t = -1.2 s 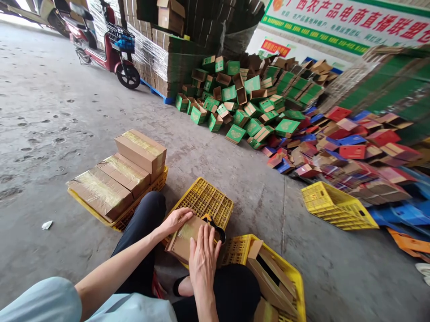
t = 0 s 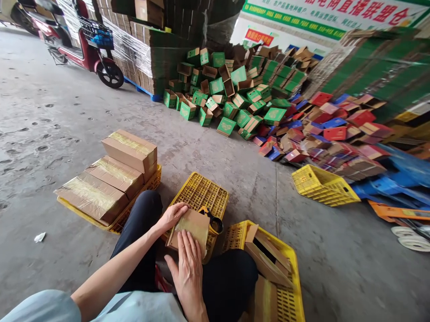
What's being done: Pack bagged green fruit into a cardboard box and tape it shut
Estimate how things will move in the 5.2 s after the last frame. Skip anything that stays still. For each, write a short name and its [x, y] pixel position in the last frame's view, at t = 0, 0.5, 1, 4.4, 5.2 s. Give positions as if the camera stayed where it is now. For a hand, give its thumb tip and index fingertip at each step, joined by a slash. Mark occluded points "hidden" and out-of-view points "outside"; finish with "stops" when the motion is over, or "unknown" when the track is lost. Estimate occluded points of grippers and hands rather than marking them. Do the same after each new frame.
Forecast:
taped cardboard box: [190, 232] [188, 232] [188, 229] [132, 161] [132, 163]
left hand: [189, 206]/[191, 209] [190, 219]/[188, 202] [188, 221]/[185, 204] [92, 138]/[94, 137] [92, 142]/[86, 139]
right hand: [168, 254]/[179, 231] [193, 251]/[202, 236] [180, 251]/[190, 233] [127, 165]/[128, 165] [128, 165]/[133, 166]

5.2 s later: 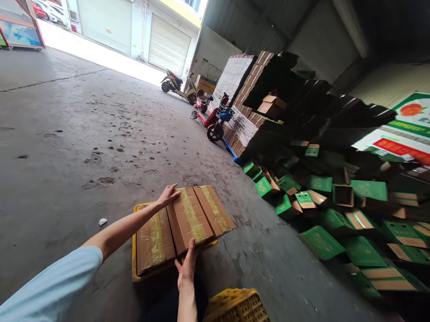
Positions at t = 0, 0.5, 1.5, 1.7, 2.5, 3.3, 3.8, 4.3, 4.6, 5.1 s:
taped cardboard box: [188, 220] [184, 222] [172, 193] stops
right hand: [194, 242]/[192, 236] [197, 249]/[192, 248] unknown

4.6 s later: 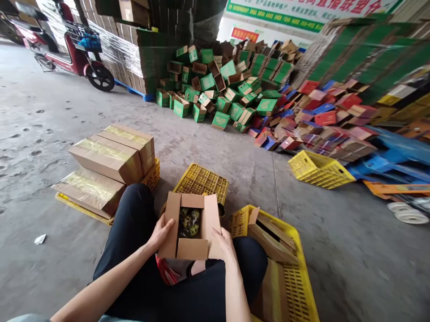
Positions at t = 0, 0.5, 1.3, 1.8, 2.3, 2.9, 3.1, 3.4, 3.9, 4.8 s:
cardboard box with flaps: [190, 227] [188, 227] [192, 228] [192, 233] [195, 226] [193, 221] [191, 223] [192, 219] [198, 216] [198, 200]
bagged green fruit: [189, 222] [189, 225] [188, 223] [189, 228] [193, 220] [193, 219] [194, 219] [193, 213] [195, 211] [195, 217]
left hand: [174, 216]/[172, 210] [184, 211]/[191, 193] [187, 188]/[182, 184] [179, 200]/[180, 195] [173, 203]/[173, 203] [177, 203]/[176, 193] [177, 202]/[176, 192] [177, 198]/[176, 189] [179, 196]/[177, 187] [188, 221]/[201, 204]
right hand: [211, 226]/[210, 226] [199, 246]/[202, 233] [206, 237]/[206, 240] [217, 248]/[219, 243] [225, 217]/[225, 215] [214, 227]/[221, 223] [210, 227]/[219, 220] [212, 221]/[219, 214] [217, 221]/[220, 212] [199, 227]/[204, 210]

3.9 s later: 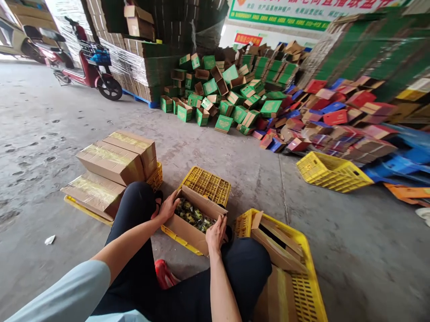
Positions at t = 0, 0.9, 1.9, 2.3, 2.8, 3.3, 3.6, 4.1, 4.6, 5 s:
cardboard box with flaps: [194, 220] [195, 201] stops
yellow and black tape dispenser: [228, 234] [228, 234] [228, 234] [228, 234] [218, 217] [214, 193] stops
left hand: [178, 199]/[177, 191] [187, 225]/[201, 208] [189, 208]/[190, 202] [187, 207]/[187, 200] [189, 208]/[188, 201] [191, 207]/[188, 201] [193, 205]/[188, 200] [190, 211]/[193, 202] [191, 202]/[191, 204] [193, 213]/[195, 210]
right hand: [216, 226]/[220, 216] [198, 231]/[204, 214] [196, 219]/[200, 211] [208, 209]/[207, 210] [225, 210]/[222, 209] [226, 193]/[228, 193] [203, 213]/[201, 208] [207, 218]/[204, 213] [202, 218]/[200, 207] [203, 217]/[198, 205]

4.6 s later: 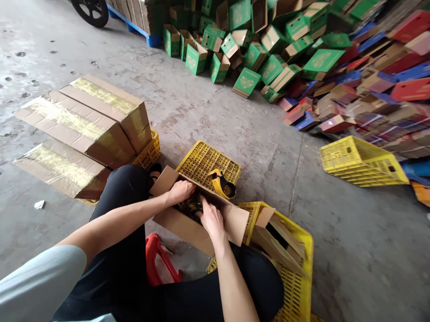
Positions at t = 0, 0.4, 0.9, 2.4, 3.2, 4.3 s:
bagged green fruit: [193, 206] [197, 205] [204, 208] [191, 204] [188, 197] [208, 208]
left hand: [192, 190]/[192, 191] [192, 205]/[196, 201] [194, 207]/[196, 201] [186, 195]/[190, 191] [187, 179]/[193, 176] [184, 191]/[187, 193]
right hand: [203, 212]/[203, 197] [204, 210]/[200, 194] [211, 206]/[210, 195] [200, 203]/[194, 194] [203, 198]/[197, 195] [191, 207]/[190, 198]

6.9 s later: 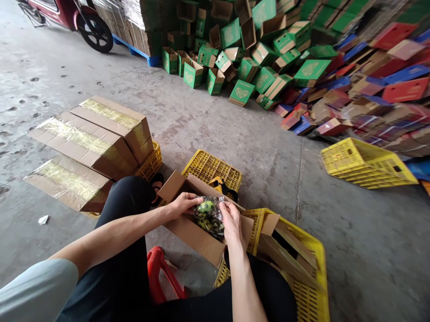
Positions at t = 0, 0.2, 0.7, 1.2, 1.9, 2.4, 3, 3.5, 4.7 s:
left hand: [206, 199]/[202, 203] [207, 200]/[201, 206] [206, 199]/[199, 202] [207, 199]/[205, 190] [194, 210]/[195, 205] unknown
right hand: [221, 200]/[220, 203] [216, 201]/[214, 202] [221, 203]/[221, 202] [218, 204]/[219, 200] [225, 208]/[223, 199] [214, 204]/[212, 208] [215, 207]/[218, 211] [217, 207]/[219, 210] [215, 207]/[210, 206]

